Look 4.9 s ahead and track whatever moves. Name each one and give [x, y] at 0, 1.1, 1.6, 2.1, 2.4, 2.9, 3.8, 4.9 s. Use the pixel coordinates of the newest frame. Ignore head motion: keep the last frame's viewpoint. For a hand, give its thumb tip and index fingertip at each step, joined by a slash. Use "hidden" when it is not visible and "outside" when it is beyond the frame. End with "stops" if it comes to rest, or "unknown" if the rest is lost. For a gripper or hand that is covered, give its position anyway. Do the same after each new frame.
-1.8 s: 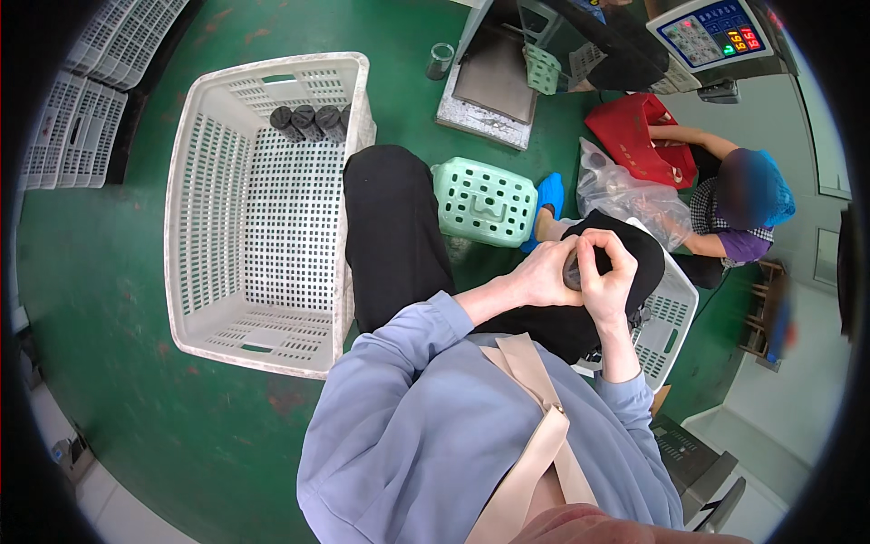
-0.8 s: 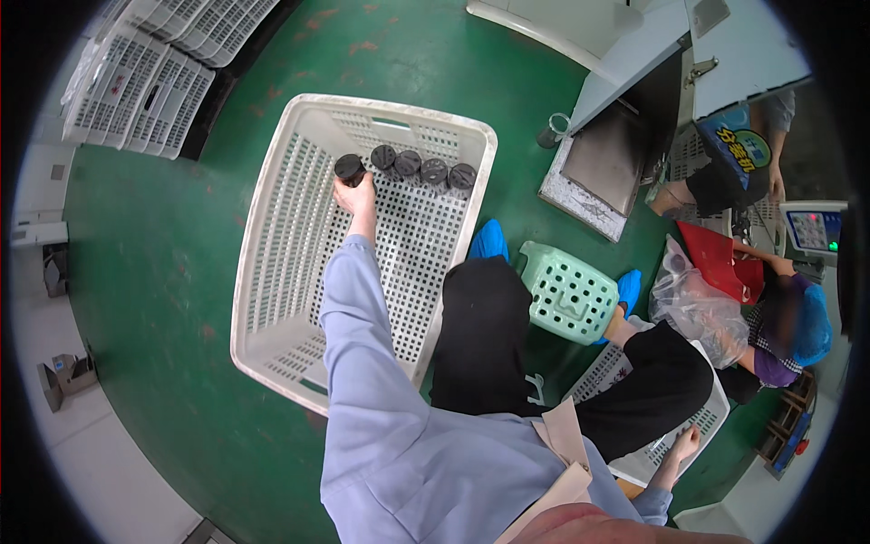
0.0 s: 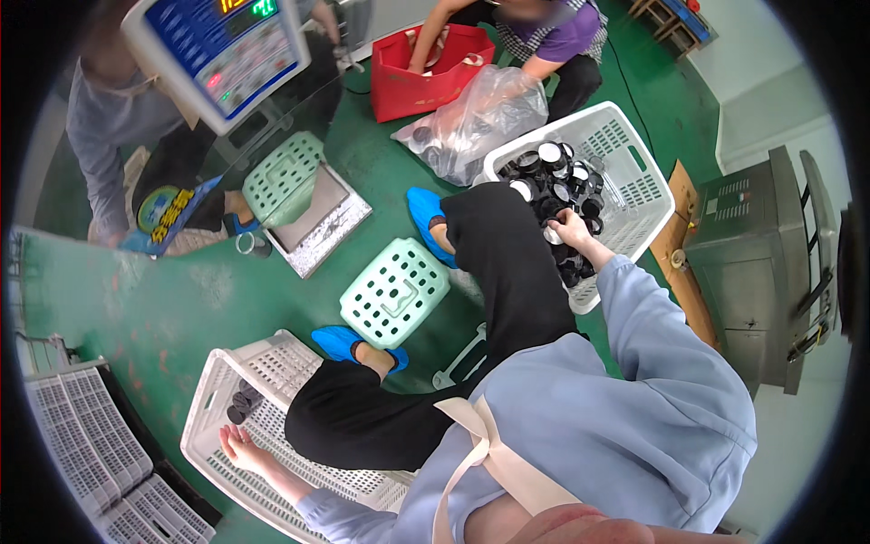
clear plastic jar: hidden [589, 221] [606, 204] [521, 143] [386, 223] [321, 228] [321, 211] [321, 212]
left hand: [227, 434]/[220, 428] [374, 316]/[374, 312] [415, 300]/[416, 296] [514, 208]/[513, 152] [402, 236]/[354, 206] [340, 224]/[302, 226] [340, 208]/[301, 215] [336, 208]/[299, 215]
right hand: [550, 220]/[560, 216] [580, 226]/[580, 231] [606, 199]/[603, 211] [547, 185]/[562, 123] [401, 249]/[382, 179] [374, 58]/outside [381, 5]/outside [332, 164]/[332, 167]

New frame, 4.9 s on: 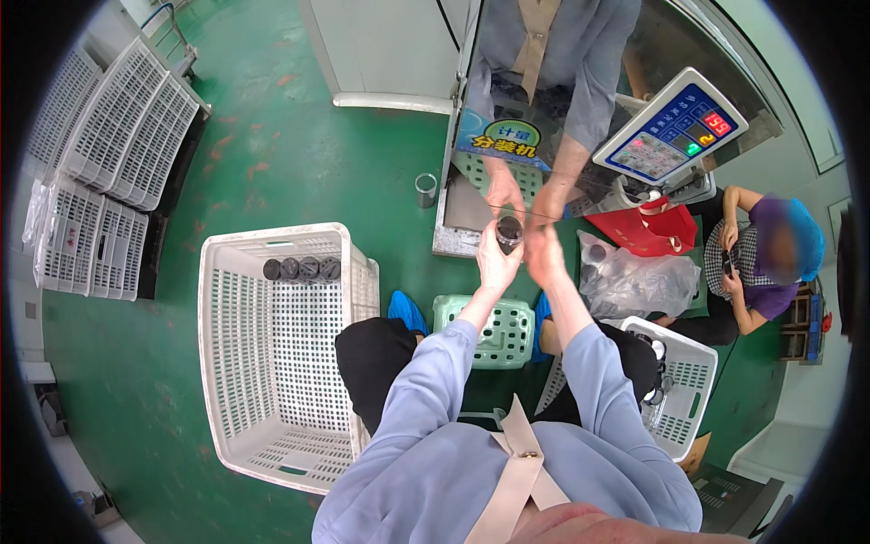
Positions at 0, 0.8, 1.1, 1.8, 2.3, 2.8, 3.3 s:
right hand: [547, 214]/[538, 212] [567, 209]/[548, 213] [572, 211]/[547, 216] [549, 214]/[538, 210] [549, 218]/[539, 216] [533, 232]/[536, 219] [554, 237]/[534, 237]

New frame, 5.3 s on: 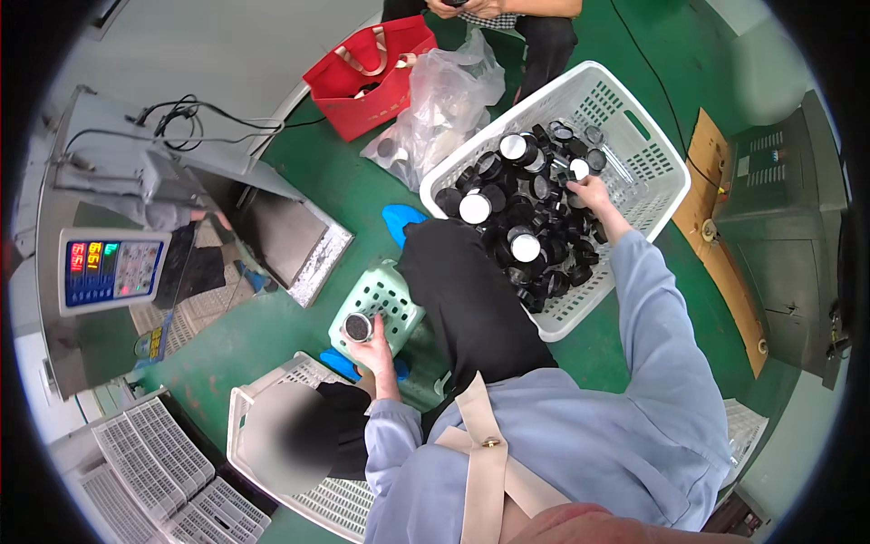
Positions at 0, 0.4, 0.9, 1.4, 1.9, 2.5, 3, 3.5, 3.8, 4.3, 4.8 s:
clear plastic jar: [359, 328] [370, 339] [394, 342] [407, 345] [416, 359] [405, 366] [404, 373] [389, 371] [374, 371] [372, 389] [398, 421]
black screw lid: [576, 177] [590, 172] [400, 326] [395, 351] [393, 380] [388, 386] [390, 395] [377, 393] [359, 404] [367, 410] [397, 438]
left hand: [380, 314]/[354, 315] [391, 331]/[357, 325] [411, 341]/[375, 331] [428, 343]/[384, 325] [434, 352]/[410, 338] [427, 361]/[393, 338] [416, 364]/[391, 335] [423, 374]/[385, 339] [408, 375]/[365, 333] [405, 378]/[373, 354] [441, 404]/[419, 366]
right hand: [570, 182]/[580, 189] [600, 167]/[586, 142] [377, 304]/[381, 313] [371, 336]/[377, 337] [387, 377]/[376, 369] [385, 396]/[356, 378] [381, 407]/[362, 395] [365, 406]/[352, 393] [351, 417]/[326, 401] [357, 422]/[349, 412] [384, 450]/[386, 448]

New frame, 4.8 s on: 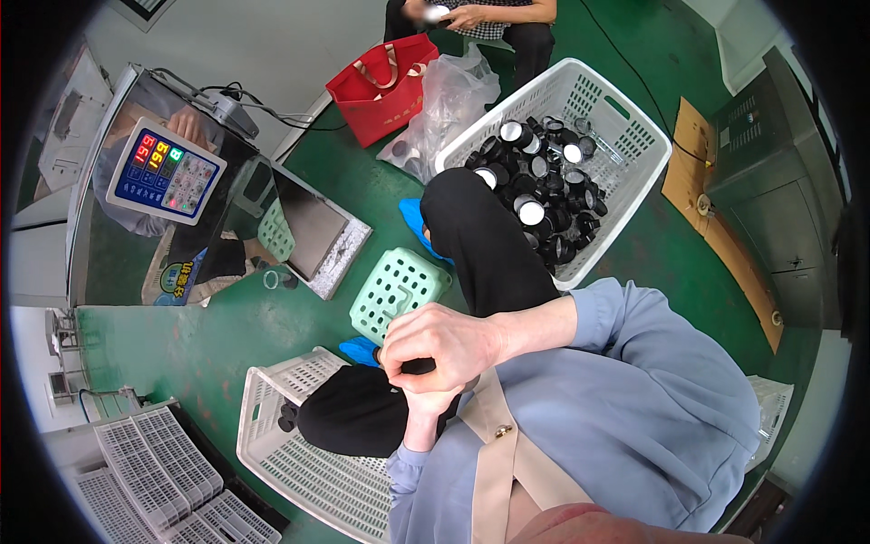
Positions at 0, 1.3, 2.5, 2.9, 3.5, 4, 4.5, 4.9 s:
clear plastic jar: [419, 367] [306, 452] [304, 436] stops
black screw lid: [419, 364] [304, 453] [303, 438] stops
left hand: [461, 343]/[436, 305] [311, 436]/[313, 453] [343, 373]/[348, 382] [331, 356]/[326, 390] [324, 367]/[320, 400] [328, 364]/[325, 394] [332, 359]/[330, 386] [320, 418]/[324, 442]
right hand: [405, 378]/[407, 373] [542, 98]/[554, 97] [567, 113]/[574, 110] [560, 112]/[566, 104] [553, 117]/[560, 109] [556, 122]/[563, 115] [549, 121]/[554, 116] [544, 125]/[550, 122]

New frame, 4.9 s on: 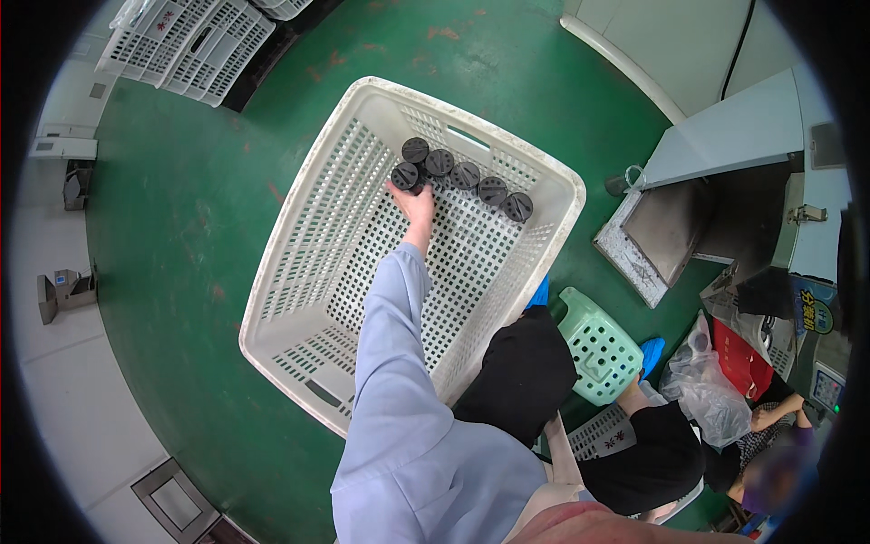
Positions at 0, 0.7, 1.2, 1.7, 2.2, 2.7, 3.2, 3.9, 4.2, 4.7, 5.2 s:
clear plastic jar: [406, 178] [392, 166] [409, 173] stops
black screw lid: [404, 175] [389, 163] [400, 165] stops
clear plastic jar: hidden hidden hidden hidden [615, 475] [626, 477] [677, 501] [664, 296] [660, 270] [680, 284] [680, 286]
left hand: [428, 185]/[388, 183] [410, 173]/[384, 167] [399, 183]/[392, 177] [461, 160]/[458, 133] [652, 340]/[652, 328] [653, 387]/[654, 374] [667, 500]/[694, 514] [673, 324]/[667, 278] [665, 292]/[656, 247] [684, 305]/[682, 265] [683, 306]/[681, 266]
right hand: [673, 486]/[672, 484] [656, 496]/[661, 497] [633, 500]/[630, 504] [614, 487]/[612, 488] [621, 470]/[609, 475] [637, 485]/[623, 477] [690, 509]/[694, 484] [773, 387]/[786, 382] unknown

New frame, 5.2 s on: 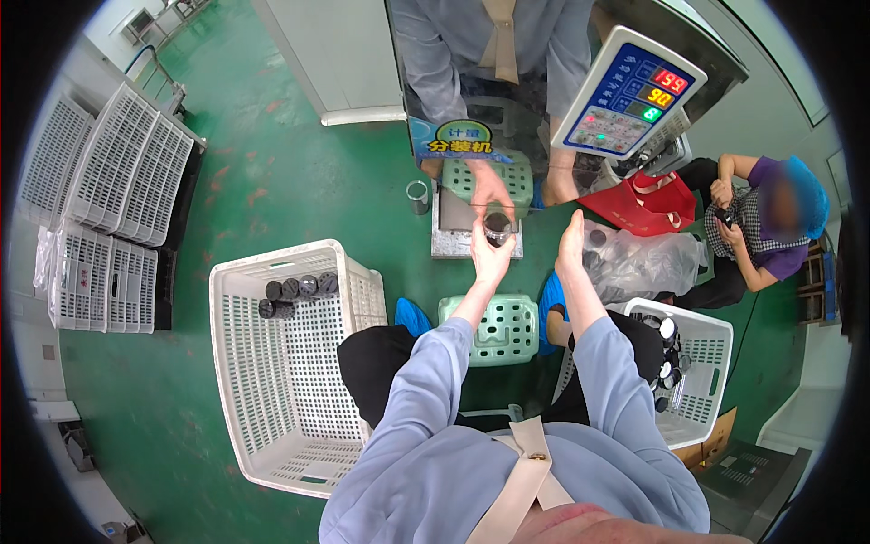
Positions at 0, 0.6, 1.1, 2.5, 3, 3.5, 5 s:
clear plastic jar: [496, 227] [492, 232] [519, 225] [499, 227] [487, 248] [498, 310] [539, 355]
black screw lid: hidden hidden hidden hidden hidden [672, 374] [574, 353]
left hand: [513, 237]/[485, 214] [515, 236]/[489, 216] [532, 229]/[507, 211] [515, 230]/[485, 211] [502, 252]/[483, 229] [516, 316]/[499, 292] [550, 370]/[541, 334]
right hand: [581, 207]/[584, 206] [542, 208]/[530, 211] [558, 216]/[551, 207] [620, 267]/[585, 267] [702, 330]/[685, 307] [671, 369]/[670, 366] [569, 351]/[579, 338]

